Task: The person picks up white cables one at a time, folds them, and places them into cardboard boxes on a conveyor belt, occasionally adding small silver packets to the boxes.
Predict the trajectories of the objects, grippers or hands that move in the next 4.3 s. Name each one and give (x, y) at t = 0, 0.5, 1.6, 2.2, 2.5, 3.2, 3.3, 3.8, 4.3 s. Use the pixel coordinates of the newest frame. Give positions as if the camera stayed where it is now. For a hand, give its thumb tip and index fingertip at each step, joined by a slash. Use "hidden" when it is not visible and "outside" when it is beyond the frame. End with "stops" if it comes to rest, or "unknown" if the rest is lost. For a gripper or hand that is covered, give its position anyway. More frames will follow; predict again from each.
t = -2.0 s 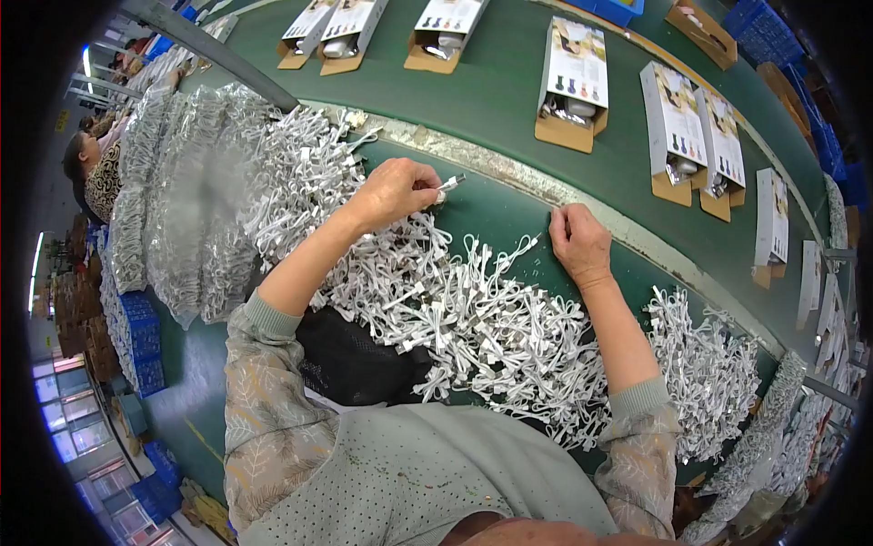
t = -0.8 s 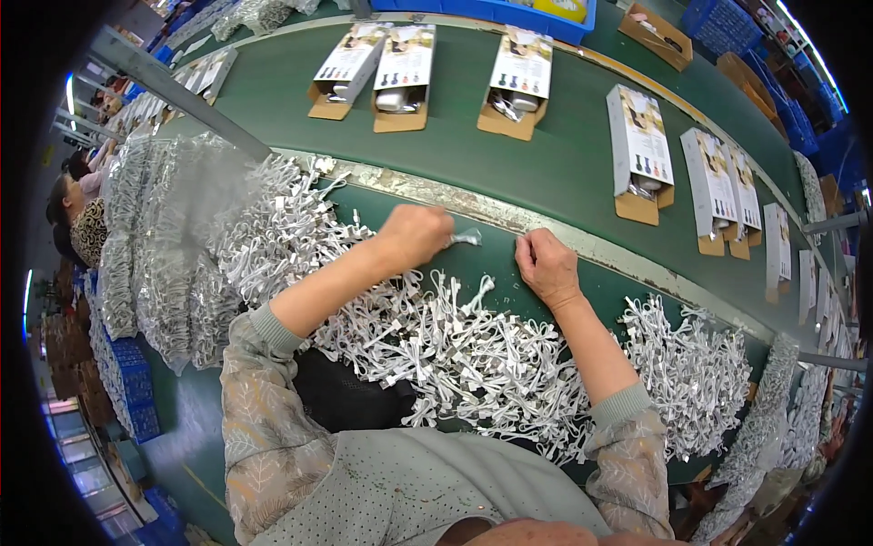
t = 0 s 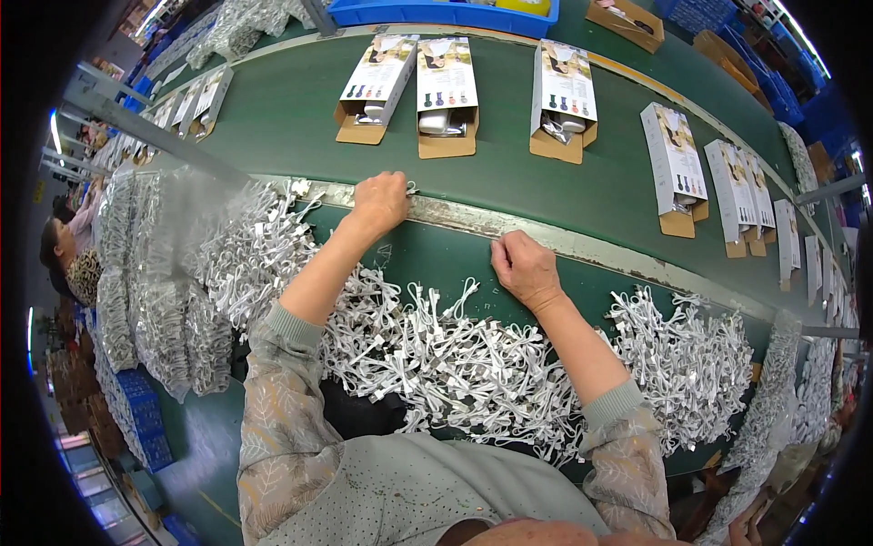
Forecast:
folded white cable: hidden hidden (432, 213) (431, 219) (433, 218) (436, 231) (437, 232) (402, 114) hidden
folded white cable: hidden hidden (521, 326) (596, 159) (618, 167) hidden hidden hidden hidden
left hand: (399, 194)/(394, 188) (502, 132)/(501, 130) (423, 216)/(416, 213) (423, 222)/(416, 219) (425, 220)/(420, 218) (431, 253)/(418, 245) (427, 253)/(414, 248) (403, 125)/(400, 132) (415, 294)/(434, 280)
right hand: (497, 245)/(507, 250) (487, 247)/(497, 250) (526, 340)/(529, 328) (606, 152)/(599, 167) (626, 165)/(621, 168) (483, 245)/(490, 235) (507, 231)/(514, 235) (504, 239)/(516, 250) (505, 234)/(517, 246)

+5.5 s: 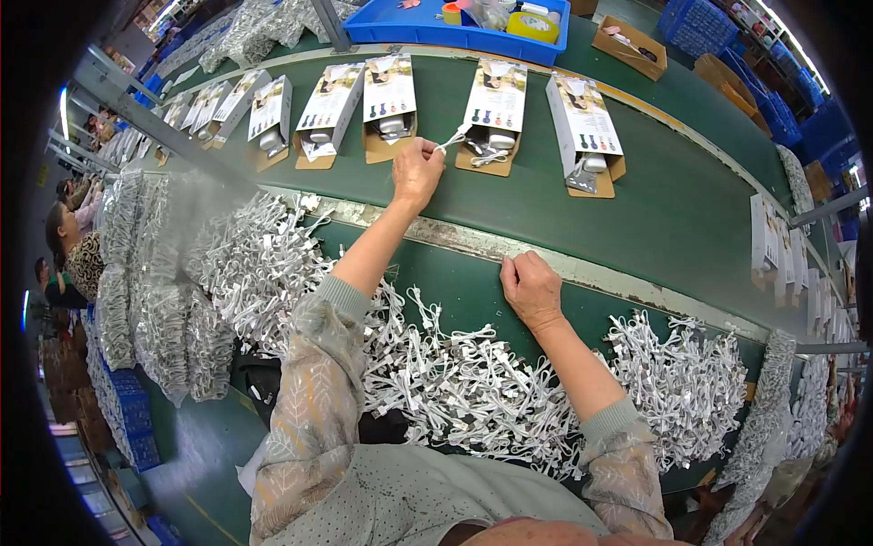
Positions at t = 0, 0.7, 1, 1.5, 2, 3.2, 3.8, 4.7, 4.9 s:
folded white cable: hidden hidden hidden (412, 244) (423, 167) hidden hidden hidden hidden
folded white cable: hidden hidden hidden (455, 300) (476, 256) (420, 268) hidden hidden hidden
folded white cable: hidden hidden hidden hidden hidden (392, 250) (408, 270) hidden hidden
folded white cable: hidden hidden hidden hidden hidden hidden hidden (492, 218) (485, 201)
folded white cable: hidden hidden hidden hidden hidden hidden hidden (503, 276) (521, 272)
left hand: (438, 153)/(432, 156) (448, 180)/(456, 175) (409, 302)/(422, 292) (410, 264)/(402, 247) (423, 181)/(418, 178) (394, 247)/(389, 254) (397, 284)/(398, 277) (491, 221)/(490, 197) (450, 266)/(455, 246)
right hand: (506, 261)/(516, 273) (508, 261)/(518, 273) (507, 259)/(517, 271) (508, 260)/(519, 272) (487, 269)/(494, 267) (437, 286)/(439, 273) (447, 151)/(445, 153) (493, 288)/(505, 267) (516, 274)/(528, 266)

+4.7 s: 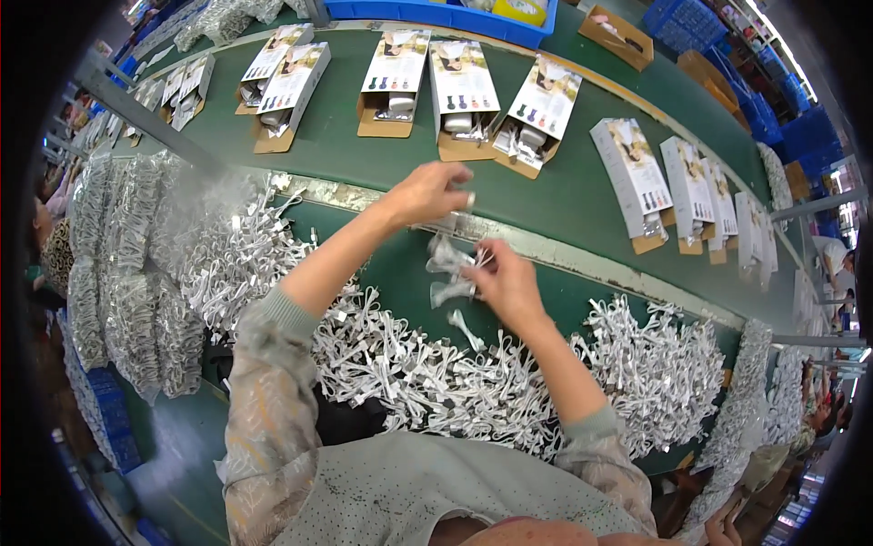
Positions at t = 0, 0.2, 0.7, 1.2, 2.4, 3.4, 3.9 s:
folded white cable: (467, 199) (460, 182) (506, 202) (394, 179) hidden hidden hidden
folded white cable: (477, 259) (496, 255) (523, 173) hidden hidden hidden hidden
folded white cable: hidden (407, 205) (407, 205) (407, 205) (388, 193) (393, 107) hidden
left hand: (465, 203)/(465, 178) (424, 249)/(428, 229) (499, 206)/(492, 199) (382, 190)/(375, 193) (379, 205)/(376, 207) (393, 121)/(388, 123) (414, 236)/(423, 226)
right hand: (467, 272)/(480, 250) (492, 257)/(503, 248) (532, 186)/(525, 183) (503, 126)/(499, 127) (461, 222)/(460, 231) (476, 228)/(490, 245) (471, 223)/(483, 238)

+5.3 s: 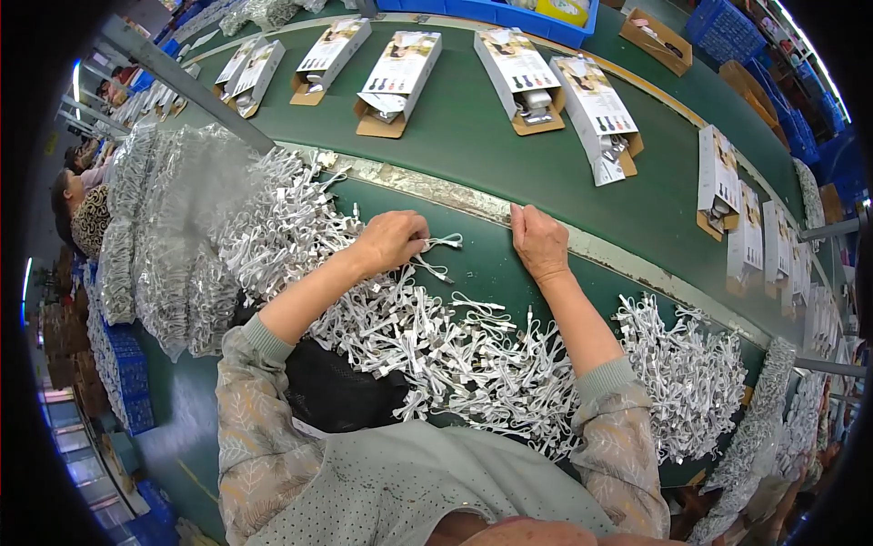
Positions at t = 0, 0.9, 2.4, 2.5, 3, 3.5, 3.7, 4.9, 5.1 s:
folded white cable: hidden hidden (440, 208) (437, 200) (464, 180) hidden hidden hidden hidden
left hand: (418, 245)/(420, 236) (428, 246)/(450, 226) (431, 231)/(427, 230) (428, 225)/(424, 224) (449, 192)/(438, 193) (437, 157)/(452, 151) (394, 186)/(407, 181) (395, 309)/(419, 266) (421, 260)/(427, 229)

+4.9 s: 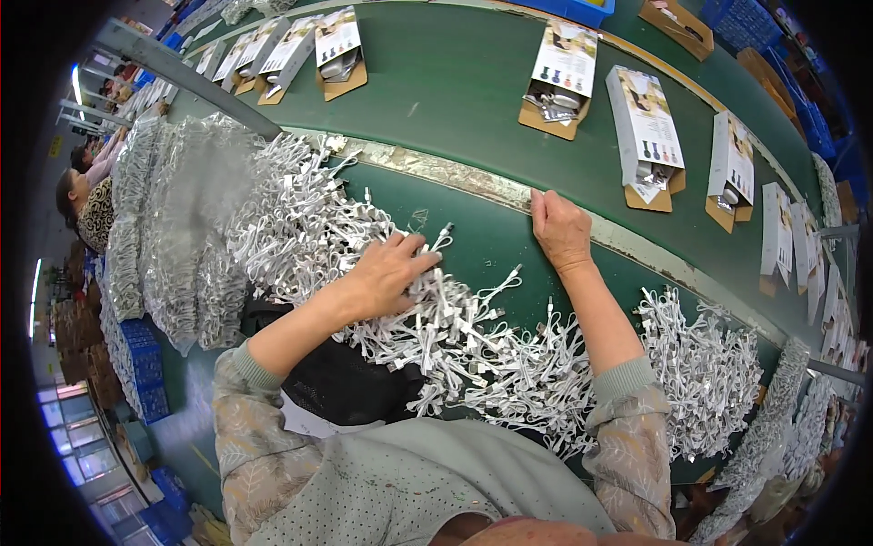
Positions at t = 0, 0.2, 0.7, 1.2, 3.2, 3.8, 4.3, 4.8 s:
folded white cable: hidden (437, 222) (436, 204) (438, 93) hidden hidden hidden hidden
folded white cable: hidden hidden hidden hidden (475, 224) (500, 88) hidden hidden
folded white cable: hidden hidden hidden hidden hidden hidden (470, 204) (527, 107)
left hand: (409, 298)/(434, 253) (436, 247)/(442, 215) (439, 226)/(433, 204) (445, 118)/(449, 101) (447, 213)/(453, 203) (499, 102)/(491, 104) (466, 209)/(464, 202) (514, 118)/(520, 114)

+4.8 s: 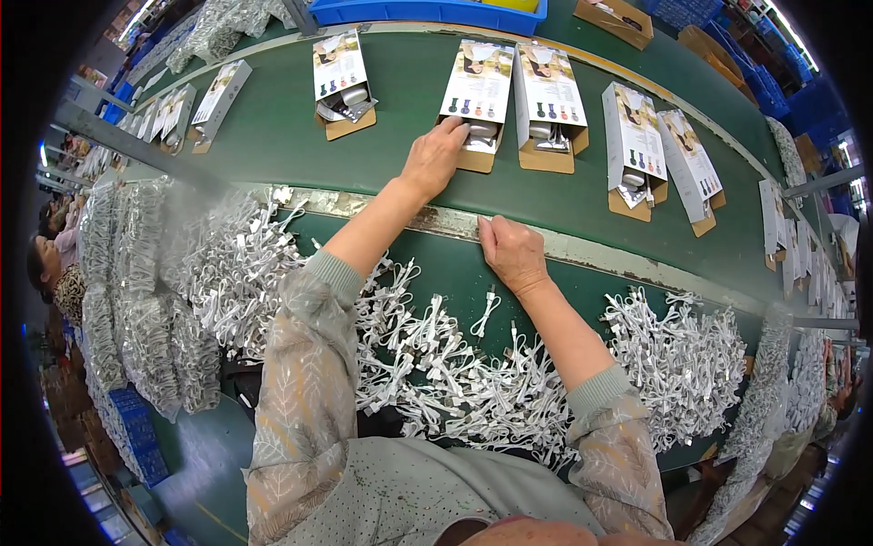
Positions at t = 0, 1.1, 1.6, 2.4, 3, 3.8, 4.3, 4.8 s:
folded white cable: hidden hidden hidden hidden hidden (389, 187) (442, 186) (416, 121)
folded white cable: hidden hidden hidden hidden hidden (392, 229) (462, 220) (516, 143)
left hand: (461, 145)/(466, 140) (461, 119)/(460, 118) (399, 296)/(393, 243) (354, 197)/(355, 202) (404, 245)/(418, 226) (392, 191)/(390, 203) (445, 192)/(445, 202) (420, 135)/(410, 137)
right hand: (486, 224)/(499, 236) (486, 220)/(500, 235) (492, 220)/(504, 233) (493, 219)/(506, 233) (493, 220)/(507, 234) (489, 222)/(504, 235) (479, 231)/(474, 237) (519, 151)/(524, 159)

